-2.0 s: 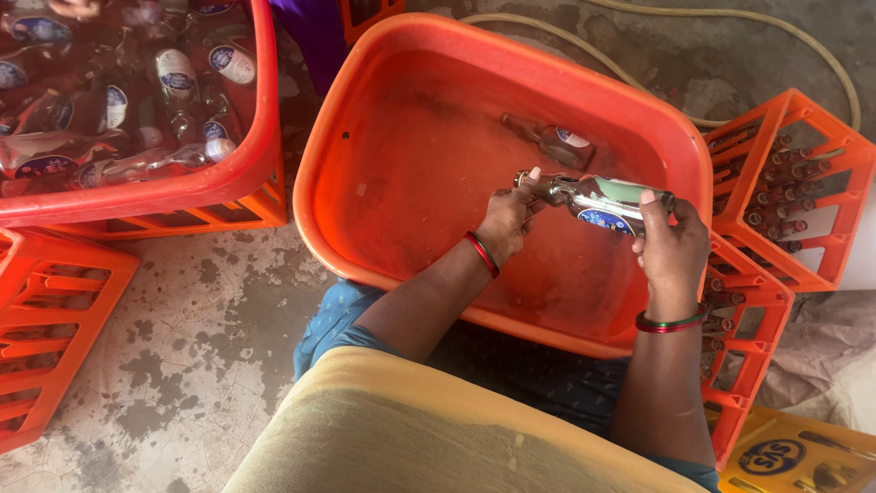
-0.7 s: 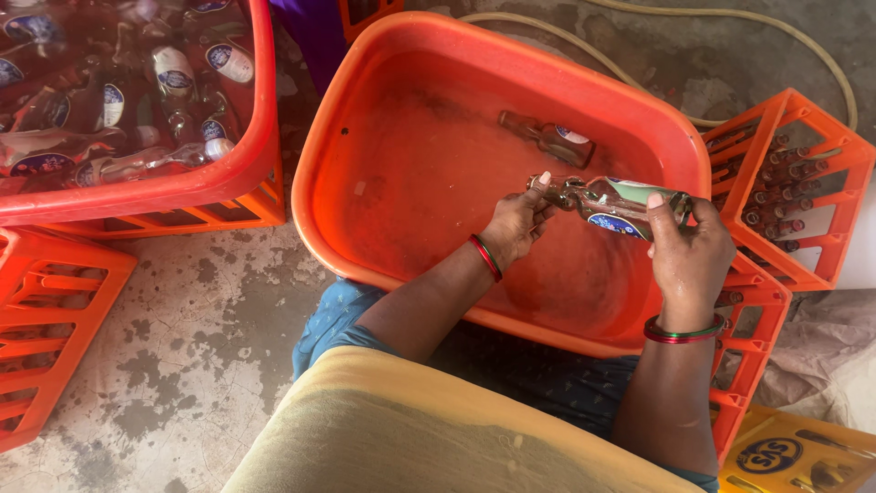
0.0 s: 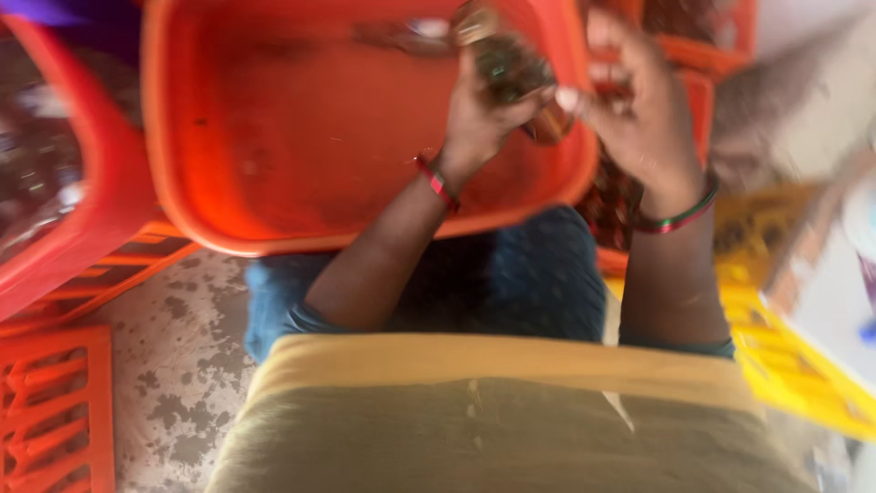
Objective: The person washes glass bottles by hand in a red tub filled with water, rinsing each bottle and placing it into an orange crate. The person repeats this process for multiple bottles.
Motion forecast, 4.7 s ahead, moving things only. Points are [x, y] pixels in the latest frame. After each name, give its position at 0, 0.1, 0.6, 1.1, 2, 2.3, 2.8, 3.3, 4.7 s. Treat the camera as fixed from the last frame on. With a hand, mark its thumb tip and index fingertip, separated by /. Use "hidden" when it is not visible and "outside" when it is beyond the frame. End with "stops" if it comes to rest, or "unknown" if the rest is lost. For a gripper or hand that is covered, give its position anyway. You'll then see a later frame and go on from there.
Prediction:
labelled glass soda bottle: [509, 71] [605, 65] [637, 219] [602, 252] hidden hidden hidden hidden hidden
labelled glass soda bottle: [411, 36] [411, 36] [411, 36] [404, 58] [435, 84] [434, 97] [481, 89] [488, 78] [432, 92]
left hand: [546, 88]/[505, 27] [608, 116]/[585, 39] [531, 111]/[525, 74] [382, 92]/[379, 38] [405, 102]/[398, 62] [395, 95]/[389, 40] [402, 81]/[396, 75] [409, 77]/[401, 64] [370, 75]/[374, 74]
right hand: [570, 104]/[598, 41] [608, 100]/[646, 50] [639, 209]/[652, 203] [573, 254]/[583, 240] [528, 54]/[532, 46] [473, 57]/[451, 77] [514, 52]/[485, 70] [528, 38]/[495, 67] [509, 53]/[496, 67]

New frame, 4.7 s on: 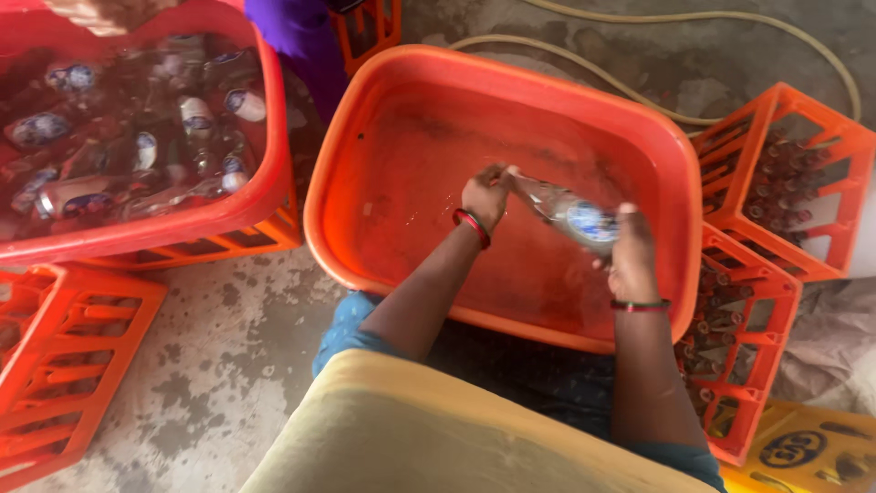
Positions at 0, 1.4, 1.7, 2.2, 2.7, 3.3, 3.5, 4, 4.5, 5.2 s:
labelled glass soda bottle: [568, 211] [617, 198] [600, 203] [593, 212] [585, 203] [598, 200] [600, 198] [604, 201] [607, 201] [614, 204]
left hand: [516, 177]/[516, 175] [545, 173]/[552, 166] [530, 162]/[544, 159] [540, 170]/[509, 170] [524, 164]/[493, 177] [527, 169]/[523, 184] [531, 173]/[524, 186] [536, 172]/[532, 188] [537, 180]/[505, 190] [541, 181]/[541, 203]
right hand: [641, 205]/[623, 210] [676, 207]/[662, 199] [665, 232]/[679, 200] [660, 196]/[622, 209] [639, 194]/[623, 203] [646, 191]/[637, 202] [652, 190]/[644, 200] [656, 192]/[655, 201] [656, 190]/[660, 195] [654, 194]/[666, 193]

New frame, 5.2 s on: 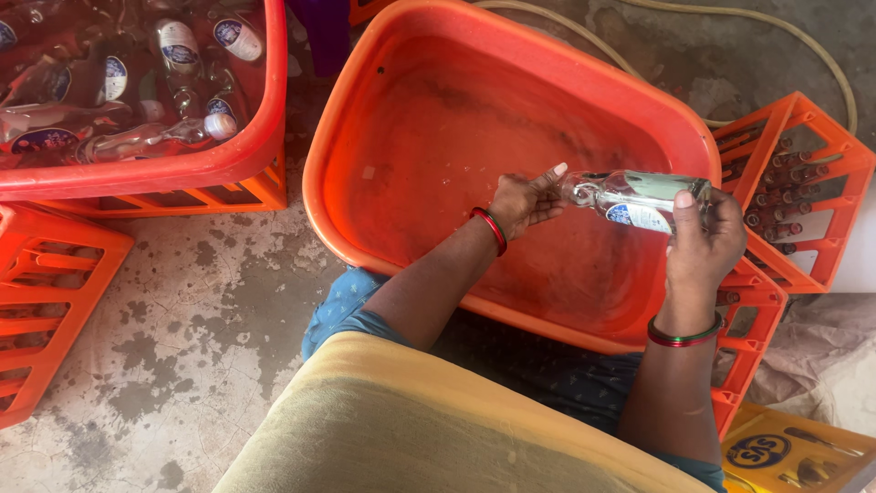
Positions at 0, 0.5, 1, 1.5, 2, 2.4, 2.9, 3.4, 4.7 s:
labelled glass soda bottle: [638, 200] [577, 208] [552, 223] [550, 218] [602, 213] [633, 195] [648, 190] [619, 206] [587, 181]
left hand: [562, 167]/[557, 191] [522, 167]/[499, 179] [516, 184]/[491, 194] [515, 173]/[495, 176] [561, 170]/[552, 169] [561, 165]/[555, 182] [562, 166]/[547, 179] [585, 179]/[582, 164] [523, 141]/[499, 147]
right hand: [686, 194]/[695, 194] [623, 205]/[607, 209] [586, 231]/[575, 230] [583, 229]/[568, 232] [647, 217]/[623, 207] [701, 196]/[688, 190] [708, 180]/[720, 174] [665, 198]/[634, 202] [651, 186]/[637, 186]

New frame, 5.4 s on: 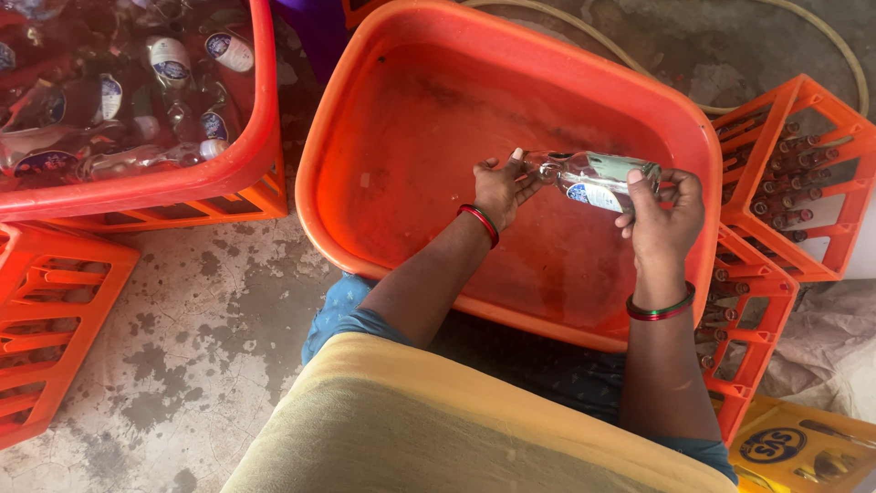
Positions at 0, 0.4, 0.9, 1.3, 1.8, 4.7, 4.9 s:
labelled glass soda bottle: [597, 179] [600, 183] [662, 227] [782, 369] [630, 356] hidden hidden
left hand: [520, 157]/[496, 160] [525, 150]/[534, 167] [676, 226]/[676, 190] [724, 356]/[778, 313] [479, 193]/[485, 175] outside outside
right hand: [636, 171]/[655, 177] [633, 176]/[657, 180] [718, 258]/[758, 227] [783, 360]/[803, 363] [616, 355]/[627, 343] [487, 222]/[492, 210] [494, 217]/[498, 204]

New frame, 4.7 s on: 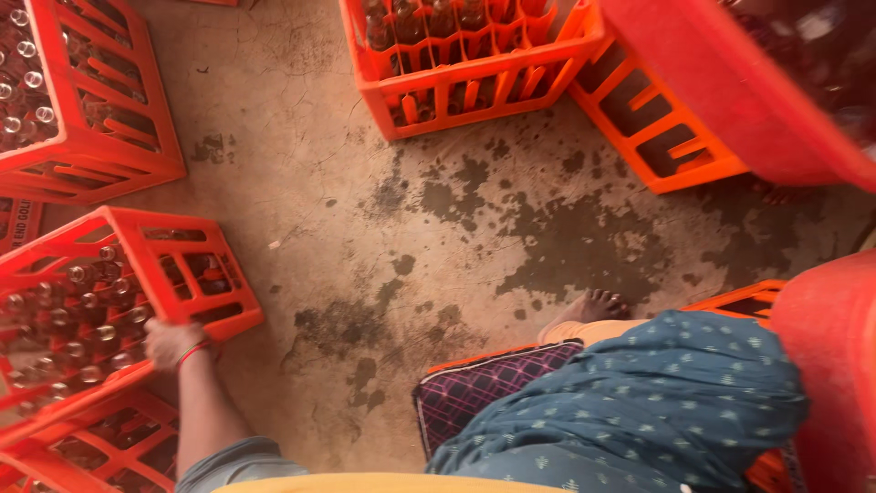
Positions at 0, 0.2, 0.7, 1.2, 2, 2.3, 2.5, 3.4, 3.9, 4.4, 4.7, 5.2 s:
orange crate of glass bottles: [109, 315] [152, 311] [372, 257] [571, 233] [578, 231] stops
labelled glass soda bottle: hidden hidden hidden hidden hidden [596, 270] [599, 271] outside outside outside outside outside
labelled glass soda bottle: hidden hidden hidden hidden hidden [628, 283] [625, 283] outside outside outside outside outside
left hand: [191, 326]/[161, 329] [257, 306]/[224, 300] [489, 258]/[483, 248] [672, 316]/[662, 297] [623, 299]/[619, 288] [618, 283]/[619, 278] [617, 289]/[616, 278] outside outside outside [748, 209]/[757, 201] [610, 285]/[615, 261]
right hand: [823, 444]/[842, 443] [832, 449]/[852, 446] [873, 465]/outside [865, 468]/[875, 463] [646, 274]/[645, 275] [622, 278]/[620, 281] [621, 280]/[619, 282] outside outside outside outside [636, 267]/[633, 267]

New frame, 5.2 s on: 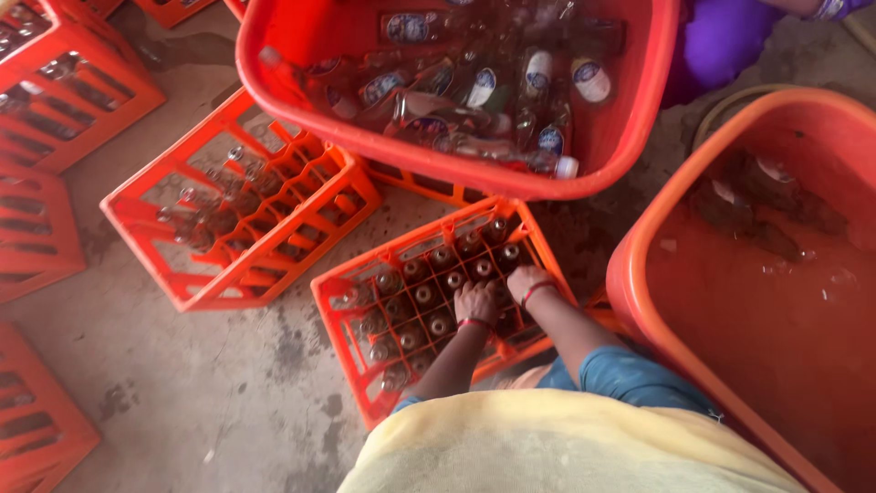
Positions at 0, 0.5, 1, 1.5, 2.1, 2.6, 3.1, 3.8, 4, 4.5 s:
labelled glass soda bottle: [476, 296] [475, 297] [804, 283] [678, 253] [656, 254] [679, 253] [706, 252] stops
labelled glass soda bottle: [520, 283] [511, 273] [817, 210] [697, 225] [686, 225] [707, 229] [734, 234] stops
labelled glass soda bottle: hidden hidden hidden hidden hidden hidden [458, 297] [465, 283] [585, 295] [708, 290]
labelled glass soda bottle: hidden hidden hidden hidden hidden hidden [492, 314] [497, 313] [661, 319] [728, 301]
left hand: [502, 309]/[495, 286] [511, 295]/[502, 272] [834, 312]/[865, 289] [742, 297]/[734, 284] [715, 278]/[715, 267] [535, 248]/[532, 228] [479, 304]/[474, 291] [477, 300]/[473, 271] [576, 311]/[589, 279] [757, 325]/[754, 316]
right hand: [517, 277]/[517, 276] [515, 272]/[516, 270] outside [736, 261]/[747, 239] [732, 266]/[734, 244] [672, 255]/[677, 244] [484, 335]/[488, 315] [497, 336]/[516, 317] [731, 348]/[713, 316] [757, 312]/[744, 293]

